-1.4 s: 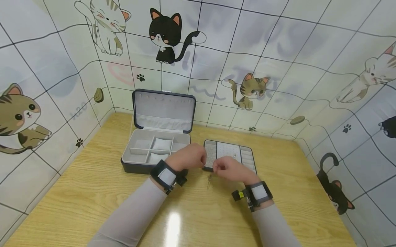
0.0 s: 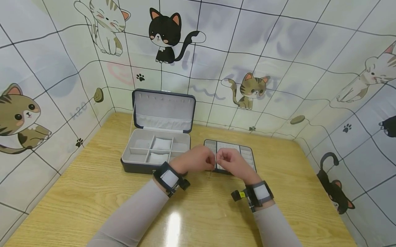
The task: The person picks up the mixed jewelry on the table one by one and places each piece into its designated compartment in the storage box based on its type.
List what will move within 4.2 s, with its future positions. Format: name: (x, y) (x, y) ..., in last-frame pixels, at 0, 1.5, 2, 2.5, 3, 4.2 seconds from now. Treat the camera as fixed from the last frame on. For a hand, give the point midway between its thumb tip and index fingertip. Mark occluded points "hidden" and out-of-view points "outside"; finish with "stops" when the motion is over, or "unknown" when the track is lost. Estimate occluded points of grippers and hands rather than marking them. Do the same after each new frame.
thin chain necklace: (214, 168) (211, 162) (214, 160) (217, 160) (217, 158) (214, 161)
left hand: (216, 168) (217, 157) (212, 158) (215, 162) (220, 161) (208, 162)
right hand: (219, 162) (216, 160) (224, 158) (222, 153) (219, 154) (224, 152)

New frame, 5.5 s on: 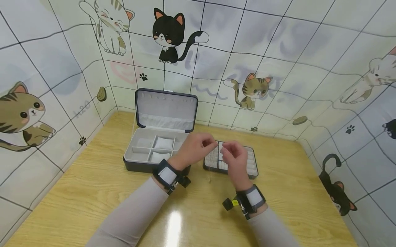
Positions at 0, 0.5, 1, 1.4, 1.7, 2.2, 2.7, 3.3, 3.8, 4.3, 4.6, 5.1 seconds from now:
thin chain necklace: (213, 163) (208, 143) (188, 133) hidden hidden hidden hidden (182, 107) (184, 106) (186, 106) (185, 102) (189, 106)
left hand: (219, 146) (207, 135) (189, 123) (186, 122) (185, 122) (185, 121) (185, 107) (185, 89) (190, 87) (190, 84) (189, 79) (193, 89)
right hand: (224, 148) (214, 145) (189, 133) (192, 130) (192, 131) stops

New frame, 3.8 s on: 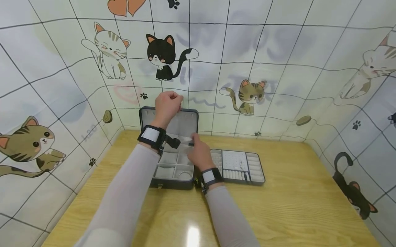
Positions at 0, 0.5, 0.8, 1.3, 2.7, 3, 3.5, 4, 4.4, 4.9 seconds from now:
thin chain necklace: (181, 118) (183, 118) (182, 115) (186, 118) (187, 123) (187, 124) (188, 124) (188, 124) (185, 123) (185, 123)
left hand: (184, 99) (185, 97) (183, 92) (189, 101) (189, 111) (189, 111) (189, 111) (191, 115) (188, 120) (195, 141)

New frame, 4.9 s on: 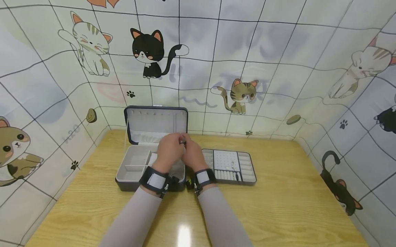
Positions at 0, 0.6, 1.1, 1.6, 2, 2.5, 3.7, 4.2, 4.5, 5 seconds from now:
gray jewelry organizer tray: (226, 167) (226, 167) (226, 167) (226, 167) (226, 167) (226, 167) (226, 166) (226, 163) (228, 162) (228, 159)
left hand: (184, 143) (195, 152) (207, 161) (212, 161) (213, 163) (215, 165) (207, 162) (207, 161) (208, 160) (208, 158)
right hand: (184, 142) (188, 150) (200, 151) (215, 153) (231, 150) (251, 149) (250, 164) (251, 162) (251, 161) (253, 156)

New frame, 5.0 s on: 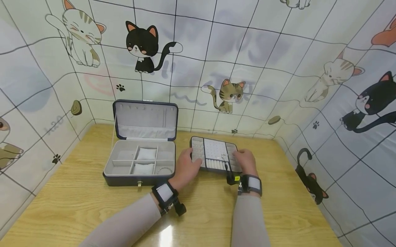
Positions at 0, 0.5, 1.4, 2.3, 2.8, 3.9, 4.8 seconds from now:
gray jewelry organizer tray: (215, 155) (216, 151) (207, 150) (199, 150) (193, 152) (183, 151) (181, 148)
left hand: (198, 153) (199, 149) (187, 149) (177, 150) (172, 153) (160, 150) (157, 148)
right hand: (238, 153) (236, 151) (230, 148) (223, 147) (219, 147) (208, 149) (207, 145)

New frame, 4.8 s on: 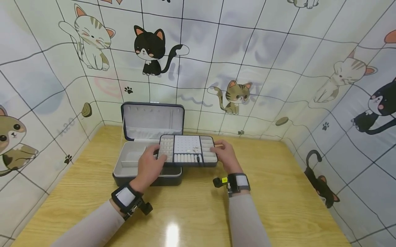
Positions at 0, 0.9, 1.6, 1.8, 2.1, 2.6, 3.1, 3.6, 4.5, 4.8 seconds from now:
gray jewelry organizer tray: (187, 150) (176, 150) (167, 150) (164, 150) (161, 151) (157, 151) (154, 151) (152, 152) stops
left hand: (164, 149) (152, 149) (142, 149) (139, 149) (136, 150) (133, 150) (131, 149) (130, 149) (131, 151) (132, 152)
right hand: (214, 146) (205, 146) (197, 146) (194, 147) (191, 148) (188, 149) (185, 150) (183, 151) stops

